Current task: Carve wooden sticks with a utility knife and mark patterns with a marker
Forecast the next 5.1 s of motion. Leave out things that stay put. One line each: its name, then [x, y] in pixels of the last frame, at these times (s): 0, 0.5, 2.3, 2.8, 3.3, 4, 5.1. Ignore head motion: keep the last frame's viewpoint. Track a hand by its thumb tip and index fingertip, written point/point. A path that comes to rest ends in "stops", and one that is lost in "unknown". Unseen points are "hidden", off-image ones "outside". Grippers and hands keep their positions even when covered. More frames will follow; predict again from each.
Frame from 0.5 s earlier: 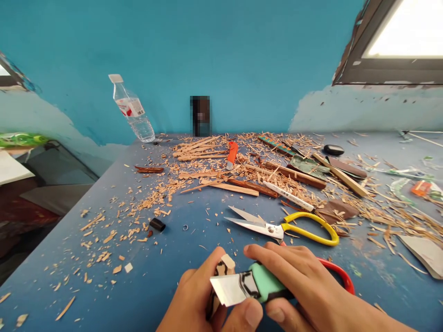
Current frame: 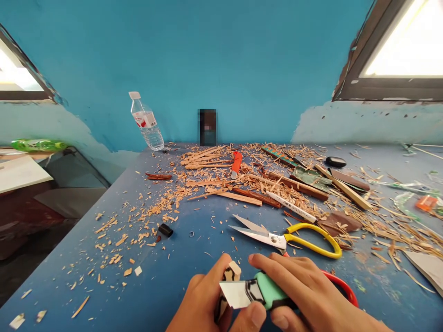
green utility knife: [270, 290] [264, 278] hidden hidden [277, 233] [261, 241] [278, 267]
wooden stick with black wavy pattern: hidden [222, 284] [226, 309] [225, 293] [214, 269] [215, 301] [223, 284]
right hand: [272, 317]/[249, 265] [261, 295]/[252, 253] unknown

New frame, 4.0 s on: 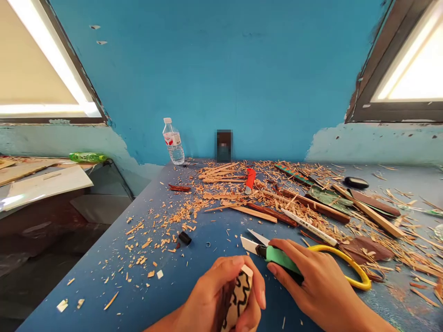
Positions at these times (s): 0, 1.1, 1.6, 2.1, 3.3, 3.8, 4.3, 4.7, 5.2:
green utility knife: [278, 257] [297, 278] [286, 303] [280, 288] [284, 294] [292, 279] [280, 296] [297, 239] [282, 267]
wooden stick with black wavy pattern: [237, 300] [243, 287] [248, 296] [248, 285] [242, 286] [234, 280] [235, 292] [238, 248] [229, 294]
left hand: [241, 253]/[256, 302] [255, 302]/[252, 294] outside/[256, 300] [277, 280]/[260, 300] [264, 284]/[254, 291] [274, 294]/[248, 286] [264, 282]/[249, 293] [245, 240]/[247, 268] [243, 251]/[244, 266]
right hand: [273, 261]/[268, 245] [297, 290]/[282, 253] [290, 321]/[268, 273] [281, 296]/[272, 257] [279, 302]/[270, 263] [291, 292]/[276, 258] [283, 301]/[271, 264] [290, 245]/[285, 230] [281, 282]/[267, 250]

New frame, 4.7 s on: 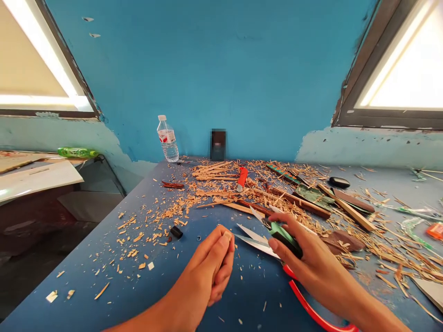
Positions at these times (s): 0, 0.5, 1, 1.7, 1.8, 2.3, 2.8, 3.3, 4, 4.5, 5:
green utility knife: [280, 232] [265, 257] [258, 278] [257, 267] [255, 271] [256, 271] [259, 238] [272, 245] [284, 237] [292, 227] [278, 243]
wooden stick with black wavy pattern: [225, 240] [215, 281] [222, 275] [225, 264] [226, 265] [227, 264] [228, 262] [215, 266] [213, 272] [212, 278] [212, 279]
left hand: [230, 231]/[232, 258] [229, 243]/[231, 257] [244, 270]/[237, 283] [258, 270]/[235, 274] [255, 261]/[234, 273] unknown
right hand: [272, 237]/[270, 225] [263, 270]/[252, 242] [254, 285]/[250, 257] [261, 276]/[252, 250] [256, 280]/[248, 254] [255, 275]/[251, 251] [260, 247]/[259, 231] [271, 251]/[266, 235] [285, 243]/[276, 225] [287, 231]/[284, 224] [282, 253]/[271, 230]

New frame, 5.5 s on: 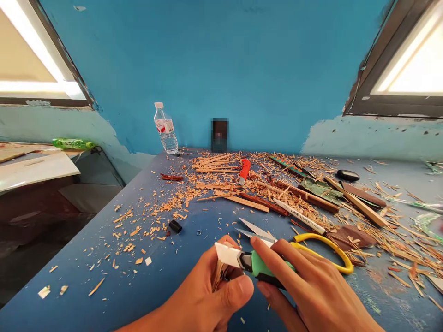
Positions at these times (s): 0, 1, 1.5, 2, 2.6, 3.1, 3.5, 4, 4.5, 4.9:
green utility knife: [262, 267] [279, 237] [267, 274] [262, 270] [283, 242] [272, 272] [269, 278] [268, 283] [269, 248] [281, 235]
wooden stick with black wavy pattern: [219, 275] [222, 278] [229, 273] [228, 274] [228, 276] [228, 276] [227, 281] [231, 277] [230, 272] [229, 282]
left hand: [252, 282]/[246, 272] [236, 252]/[235, 267] [258, 270]/[241, 278] unknown
right hand: [268, 280]/[255, 244] [279, 245]/[269, 219] [271, 284]/[256, 252] [262, 280]/[253, 243] [283, 251]/[271, 222] [278, 287]/[261, 252] [273, 291]/[258, 254] [267, 295]/[254, 256] [273, 255]/[266, 224] [282, 241]/[270, 216]

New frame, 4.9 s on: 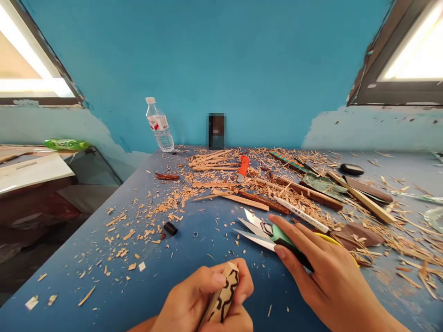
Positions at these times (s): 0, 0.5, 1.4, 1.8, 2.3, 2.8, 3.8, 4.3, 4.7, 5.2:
green utility knife: [281, 237] [275, 238] [315, 258] [304, 266] [264, 296] [254, 276] hidden hidden hidden [272, 256]
wooden stick with black wavy pattern: [221, 297] [231, 318] [219, 292] [210, 290] [217, 287] [216, 274] [216, 286] [218, 287] [215, 280] [200, 298]
left hand: [229, 275]/[236, 299] [246, 265]/outside [226, 248]/[231, 304] [213, 264]/[223, 287] [252, 300]/[229, 291] [241, 266]/[234, 278] [255, 316]/[237, 300] [247, 291]/[233, 296] [250, 276]/[253, 274] [214, 262]/[206, 309]
right hand: [282, 244]/[269, 217] [275, 246]/[264, 224] [307, 260]/[297, 229] [295, 272]/[283, 235] [261, 305]/[243, 258] [254, 284]/[244, 249] unknown

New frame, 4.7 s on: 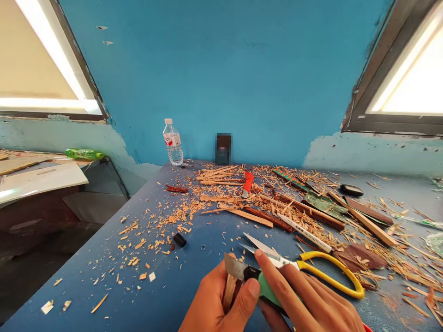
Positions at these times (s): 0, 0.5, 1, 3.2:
green utility knife: hidden [280, 269] [287, 261] [299, 254]
wooden stick with black wavy pattern: [229, 288] [221, 297] [223, 292] [229, 288]
left hand: [262, 282]/[262, 286] [233, 265]/[225, 309] [228, 264]/[237, 283] [263, 281]/[239, 301]

